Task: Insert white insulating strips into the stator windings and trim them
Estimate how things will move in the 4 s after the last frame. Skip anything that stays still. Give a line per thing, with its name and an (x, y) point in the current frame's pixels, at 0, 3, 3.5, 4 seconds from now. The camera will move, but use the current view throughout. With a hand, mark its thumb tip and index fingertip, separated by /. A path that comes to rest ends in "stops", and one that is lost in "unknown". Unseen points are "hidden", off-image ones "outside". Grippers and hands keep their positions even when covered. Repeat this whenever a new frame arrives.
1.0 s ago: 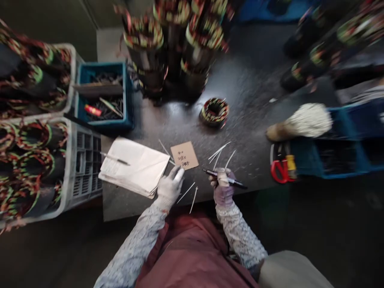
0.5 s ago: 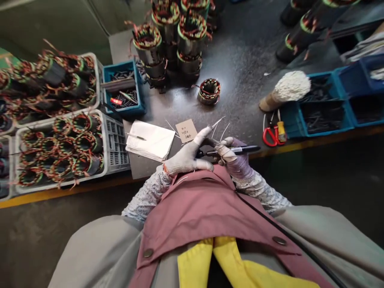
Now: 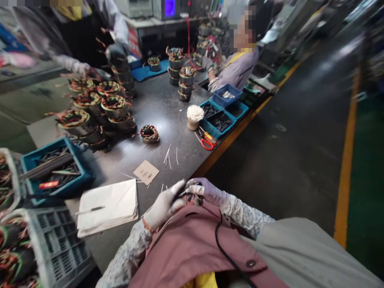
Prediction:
copper-wound stator: (149, 134) (137, 211) (140, 224) (143, 219)
left hand: (183, 202)/(184, 182) (119, 220)/(129, 213) (110, 234)/(115, 223) (125, 208)/(133, 204)
right hand: (184, 190)/(184, 192) (126, 199)/(139, 203) (134, 211)/(135, 213) (133, 228)/(143, 201)

